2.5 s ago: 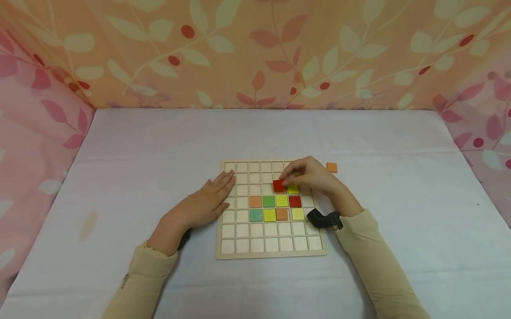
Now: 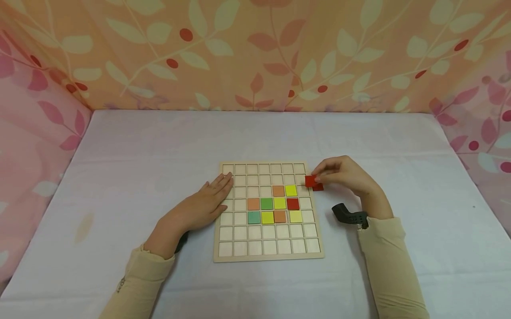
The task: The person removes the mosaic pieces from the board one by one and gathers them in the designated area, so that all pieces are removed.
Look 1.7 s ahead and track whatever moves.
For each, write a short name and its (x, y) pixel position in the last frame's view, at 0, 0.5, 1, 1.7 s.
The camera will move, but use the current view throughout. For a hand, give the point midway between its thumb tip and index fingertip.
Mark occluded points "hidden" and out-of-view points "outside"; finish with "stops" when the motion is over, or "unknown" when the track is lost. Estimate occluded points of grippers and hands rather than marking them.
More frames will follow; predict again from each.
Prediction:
red square tile: (311, 181) (319, 179) (323, 180) (333, 181)
right hand: (314, 179) (324, 177) (327, 177) (337, 178)

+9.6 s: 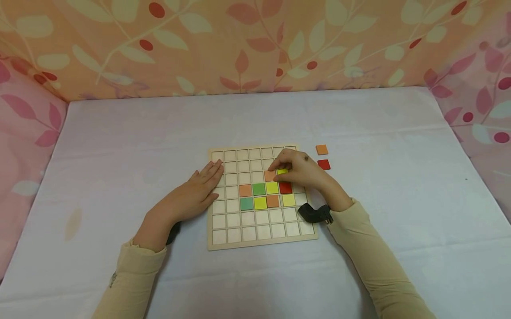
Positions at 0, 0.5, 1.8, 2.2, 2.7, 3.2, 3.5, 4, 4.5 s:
orange square tile: (270, 176) (270, 176) (271, 179) (271, 179) (271, 180) (274, 178) (277, 177) (280, 175) (283, 175)
right hand: (271, 177) (271, 178) (271, 179) (270, 178) (271, 178) (273, 176) (277, 174) (280, 173) (283, 171)

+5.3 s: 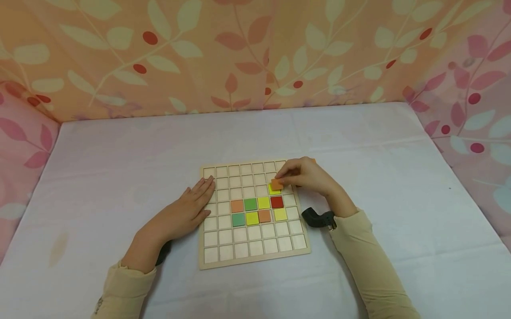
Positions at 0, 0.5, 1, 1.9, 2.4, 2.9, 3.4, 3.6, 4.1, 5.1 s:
orange square tile: (277, 184) (280, 183) (281, 182) (286, 181) (290, 180) (293, 179) (296, 180) (299, 177) (307, 175) (314, 172)
right hand: (277, 182) (279, 180) (281, 180) (287, 177) (290, 176) (294, 175) (297, 175) (301, 174) (307, 171) (315, 169)

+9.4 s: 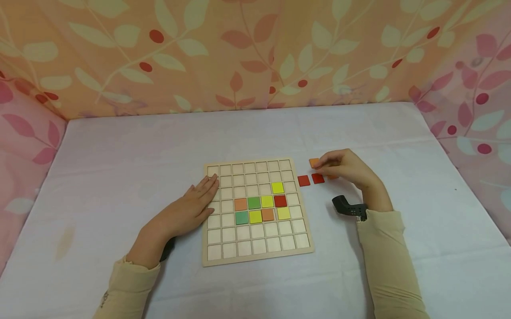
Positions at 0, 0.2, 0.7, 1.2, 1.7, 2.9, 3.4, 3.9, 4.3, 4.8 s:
right hand: (316, 170) (312, 171) (304, 175) (299, 179) (293, 183) (283, 187) stops

